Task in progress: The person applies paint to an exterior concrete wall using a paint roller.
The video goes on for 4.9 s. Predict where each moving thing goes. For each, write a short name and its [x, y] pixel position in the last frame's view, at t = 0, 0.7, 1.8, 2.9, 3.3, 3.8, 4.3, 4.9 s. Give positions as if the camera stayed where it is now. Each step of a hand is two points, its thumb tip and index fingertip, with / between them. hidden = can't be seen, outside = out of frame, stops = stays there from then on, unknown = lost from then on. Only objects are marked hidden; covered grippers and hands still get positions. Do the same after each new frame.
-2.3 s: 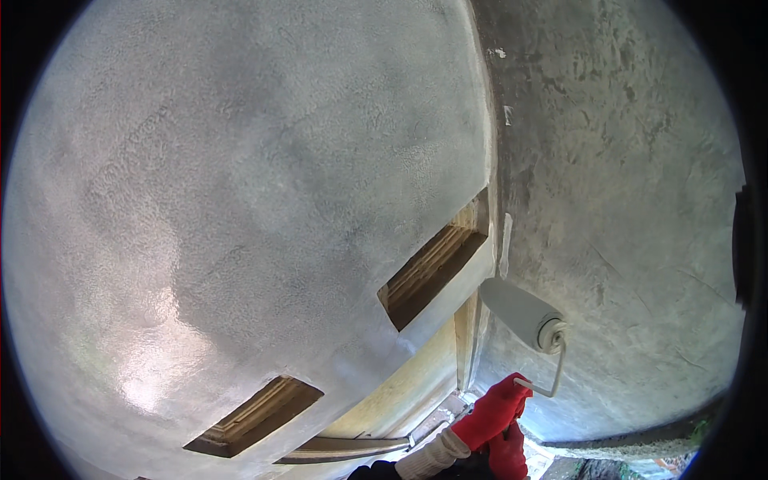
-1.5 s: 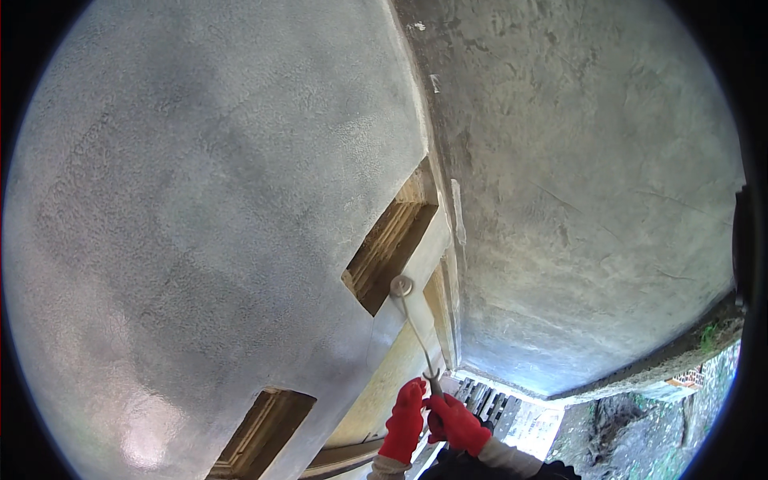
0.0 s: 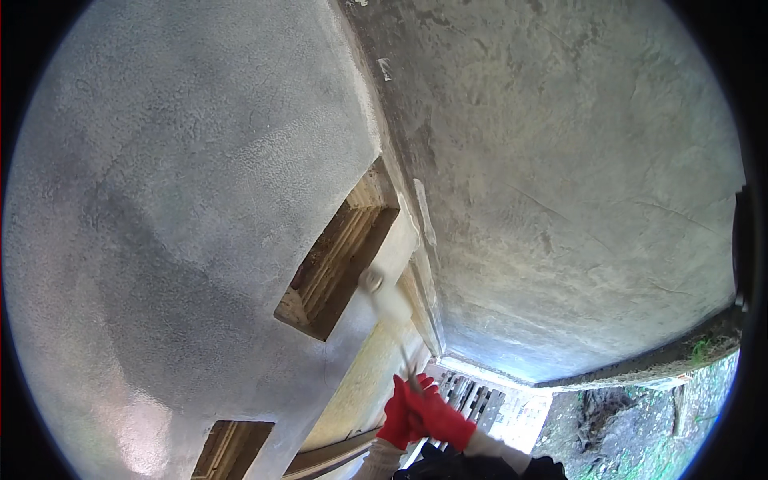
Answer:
paint roller: [389, 312] [378, 316] [452, 323] [455, 268] [440, 223] [408, 282] [333, 422] [396, 329]
left hand: [394, 376]/[426, 373] [389, 378]/[430, 376] [479, 367]/[482, 375] [431, 397]/[442, 395] [408, 397]/[419, 391] [404, 395]/[418, 390] [403, 415]/[415, 411] [418, 410]/[430, 406]
right hand: [412, 395]/[409, 402] [414, 396]/[412, 408] [467, 427]/[468, 419] [530, 336]/[532, 319] [516, 268]/[509, 247] [498, 310]/[488, 295] [430, 396]/[412, 387] [483, 335]/[471, 325]

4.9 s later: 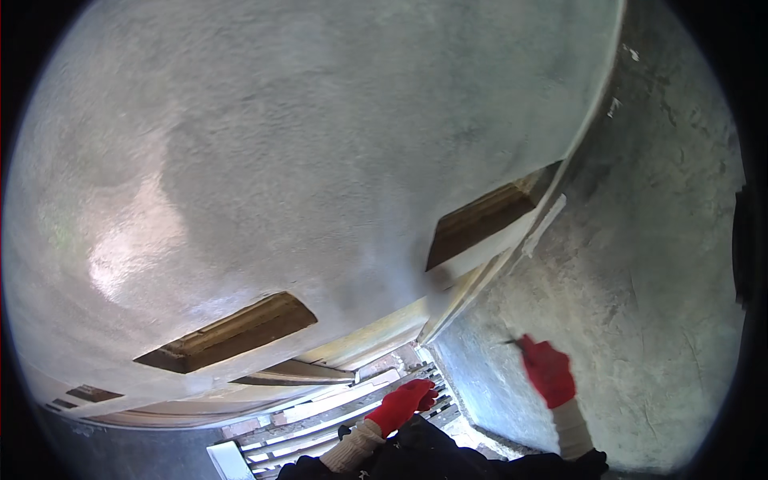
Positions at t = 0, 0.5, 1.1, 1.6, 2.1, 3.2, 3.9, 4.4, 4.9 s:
paint roller: [462, 300] [477, 284] [500, 267] [225, 380] [388, 323] [234, 384] [293, 357] [211, 385] [220, 384]
left hand: [426, 381]/[434, 384] [417, 375]/[426, 379] [418, 374]/[428, 377] [262, 389]/[284, 365] [434, 360]/[444, 378] [269, 395]/[288, 405] [332, 385]/[346, 386] [261, 400]/[263, 399] [268, 412]/[263, 407]
right hand: [526, 351]/[524, 337] [548, 336]/[548, 321] [551, 335]/[551, 316] [332, 409]/[313, 387] [444, 417]/[442, 403] [335, 445]/[315, 436] [367, 428]/[374, 413] [281, 439]/[290, 441] [291, 446]/[297, 450]

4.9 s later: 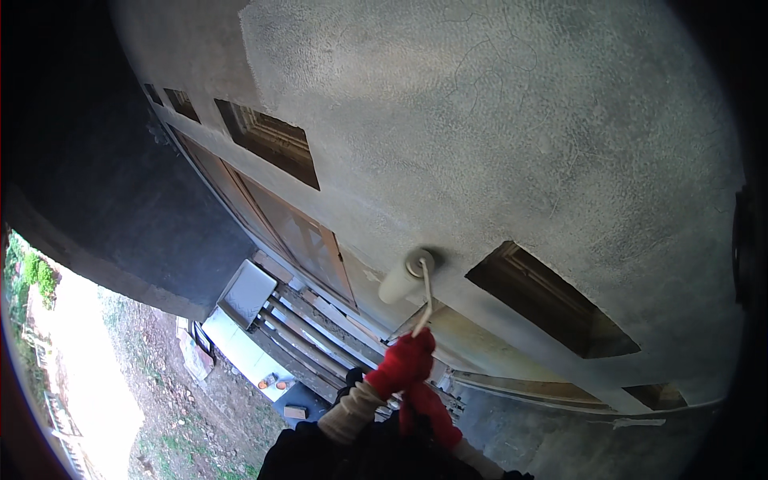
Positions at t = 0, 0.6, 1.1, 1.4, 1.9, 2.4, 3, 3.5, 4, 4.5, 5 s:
paint roller: [413, 286] [455, 315] [388, 276] [496, 339] [303, 218] [418, 284] [294, 213] [332, 235] [270, 184] [277, 194] [325, 217]
left hand: [429, 350]/[430, 342] [464, 381]/[466, 375] [424, 332]/[425, 331] [497, 403]/[500, 398] [310, 290]/[313, 283] [286, 312]/[302, 315] [309, 351]/[325, 347] [332, 365]/[346, 358] [240, 278]/[259, 288] [261, 268]/[279, 271] [292, 276]/[315, 287]
right hand: [417, 393]/[406, 394] [434, 412]/[427, 416] [419, 376]/[413, 384] [466, 430]/[461, 431] [322, 307]/[320, 312] [407, 374]/[405, 379] [316, 296]/[316, 307] [353, 339]/[356, 336] [281, 290]/[288, 277] [269, 294]/[271, 279] [310, 327]/[315, 316]

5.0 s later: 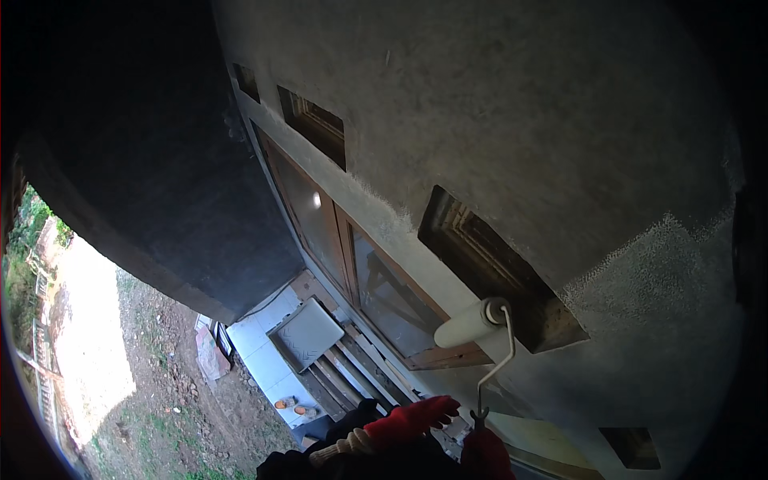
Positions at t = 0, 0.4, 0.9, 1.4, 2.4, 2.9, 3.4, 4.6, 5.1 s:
paint roller: [481, 336] [403, 248] [441, 295] [371, 219] [411, 283] [348, 219] [325, 169] [292, 156] [284, 151]
left hand: [442, 396]/[455, 402] [400, 350]/[422, 351] [441, 386]/[450, 386] [377, 288]/[381, 293] [392, 362]/[394, 352] [357, 296]/[357, 290] [349, 212]/[350, 221] [313, 192]/[313, 200] [301, 188]/[302, 195]
right hand: [453, 445]/[453, 431] [410, 367]/[407, 348] [423, 413]/[422, 400] [377, 320]/[368, 307] [439, 371]/[434, 368] [447, 336]/[442, 335] [478, 267]/[482, 256] [398, 218]/[399, 215] [312, 110]/[316, 110]

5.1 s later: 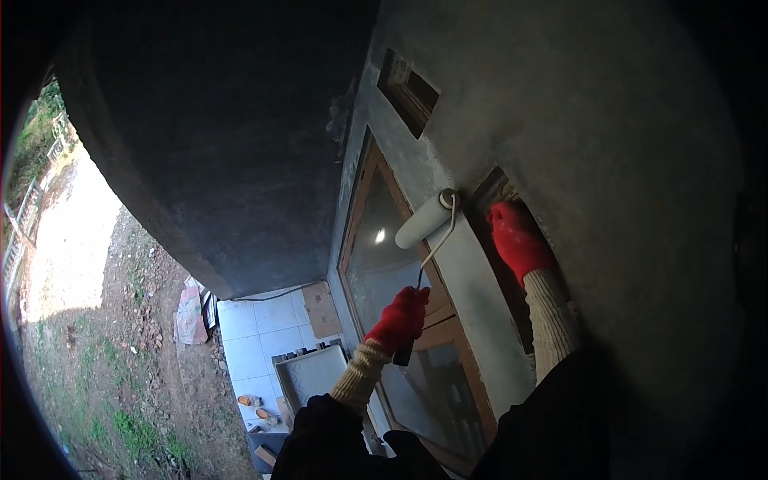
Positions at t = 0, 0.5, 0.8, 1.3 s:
paint roller: [430, 233] [450, 244] [459, 270] [432, 245]
left hand: [434, 300]/[428, 303] [456, 319]/[453, 319] [461, 347]/[458, 335] [438, 296]/[436, 307]

